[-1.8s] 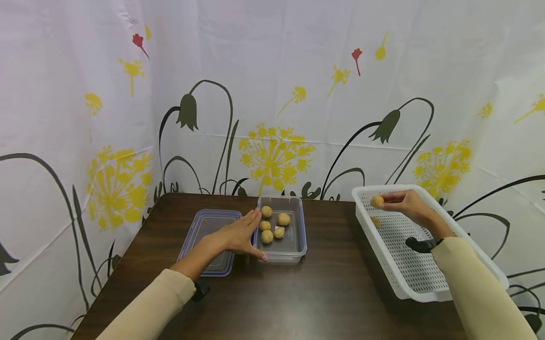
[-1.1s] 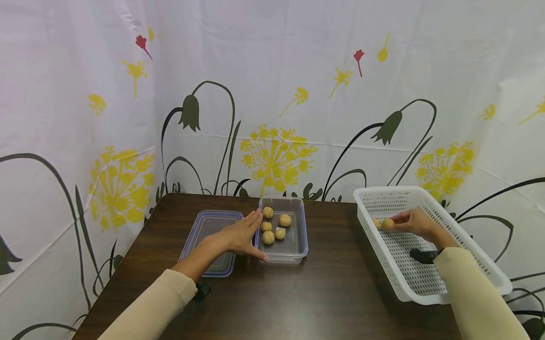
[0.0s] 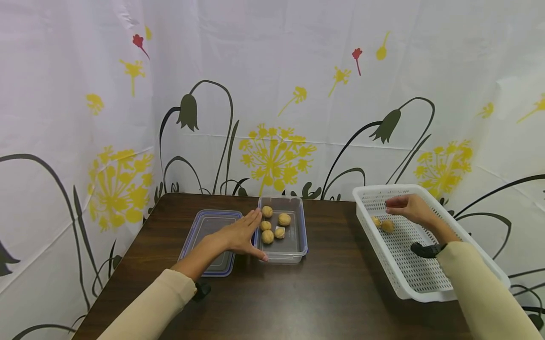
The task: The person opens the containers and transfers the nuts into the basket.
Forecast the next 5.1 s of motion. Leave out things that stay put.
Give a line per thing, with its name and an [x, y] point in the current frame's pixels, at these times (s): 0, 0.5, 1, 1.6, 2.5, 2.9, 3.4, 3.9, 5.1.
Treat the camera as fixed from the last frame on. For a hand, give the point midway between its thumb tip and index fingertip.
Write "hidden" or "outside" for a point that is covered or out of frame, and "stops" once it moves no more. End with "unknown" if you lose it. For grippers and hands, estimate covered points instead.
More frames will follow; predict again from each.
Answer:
small round tan nut: [279, 232] [279, 232] [279, 232] [279, 232] [279, 232] [279, 232] [277, 235] [276, 236] [298, 218]
right hand: [373, 207] [359, 197] [332, 199] [300, 210] [275, 227] [277, 234] [271, 237] [268, 238] [287, 218]

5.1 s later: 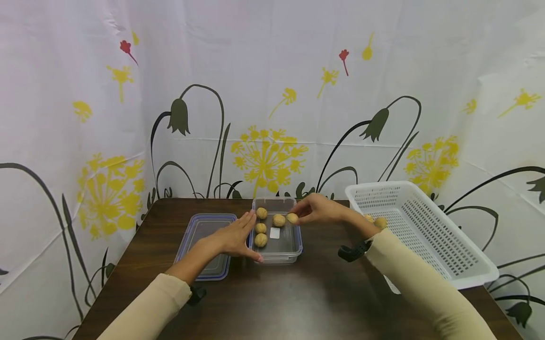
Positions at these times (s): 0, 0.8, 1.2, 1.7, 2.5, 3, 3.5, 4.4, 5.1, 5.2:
small round tan nut: [292, 218] [346, 197] [373, 197] [392, 212] [392, 225] stops
right hand: [281, 219] [333, 199] [360, 200] [379, 213] [379, 226] [379, 223] [371, 210] [342, 200] [304, 206] [298, 208]

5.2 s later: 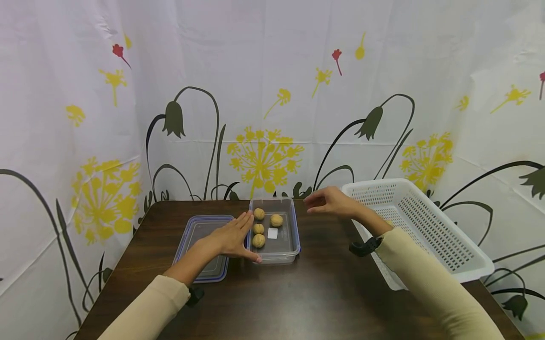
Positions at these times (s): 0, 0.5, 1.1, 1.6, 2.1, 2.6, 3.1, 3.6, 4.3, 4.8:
round tan nut: [258, 240] [258, 240] [258, 240] [258, 240] [257, 246] [257, 246] [263, 239] [269, 232] [288, 226] [314, 217]
right hand: [295, 207] [271, 218] [256, 234] [252, 238] [248, 245] [248, 245] [252, 238] [258, 231] [277, 225] [303, 218]

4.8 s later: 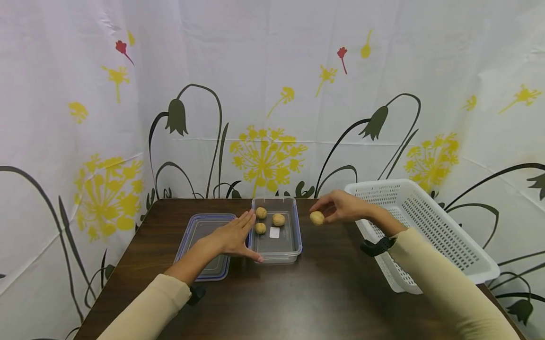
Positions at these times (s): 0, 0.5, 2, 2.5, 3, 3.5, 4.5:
round tan nut: [317, 217] [342, 211] [378, 232] [379, 234] stops
right hand: [306, 218] [331, 210] [365, 234] [366, 233] [361, 214] [344, 203] [285, 211]

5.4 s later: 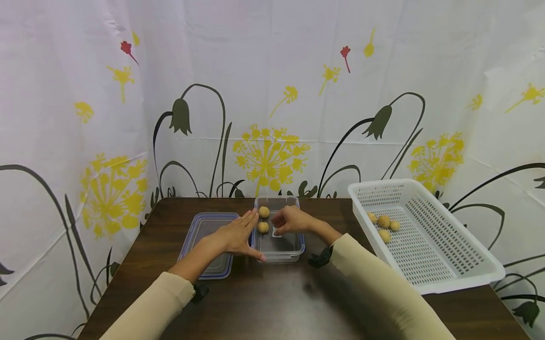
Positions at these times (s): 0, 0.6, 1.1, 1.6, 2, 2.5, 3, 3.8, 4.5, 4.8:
round tan nut: [263, 227] [262, 228] [262, 236] [262, 240] [263, 241] [268, 234] [278, 229] [309, 222] [349, 207] [363, 204]
right hand: [263, 227] [257, 229] [256, 235] [255, 239] [255, 241] [259, 234] [268, 229] [299, 222] [338, 207] [352, 206]

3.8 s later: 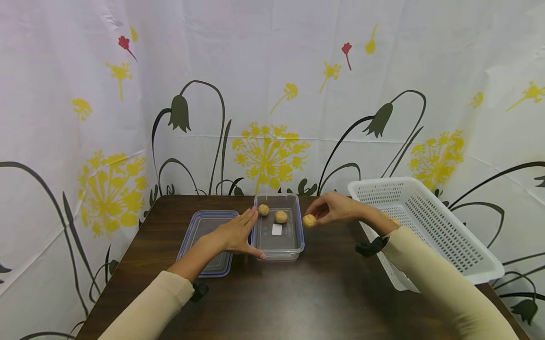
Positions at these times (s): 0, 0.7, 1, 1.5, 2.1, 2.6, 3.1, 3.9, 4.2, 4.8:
round tan nut: [309, 220] [349, 205] [363, 203] [380, 211] [380, 221] [377, 225] hidden hidden hidden hidden
right hand: [299, 220] [338, 206] [352, 205] [368, 212] [368, 221] [366, 216] [355, 204] [316, 199] [300, 201] [278, 207]

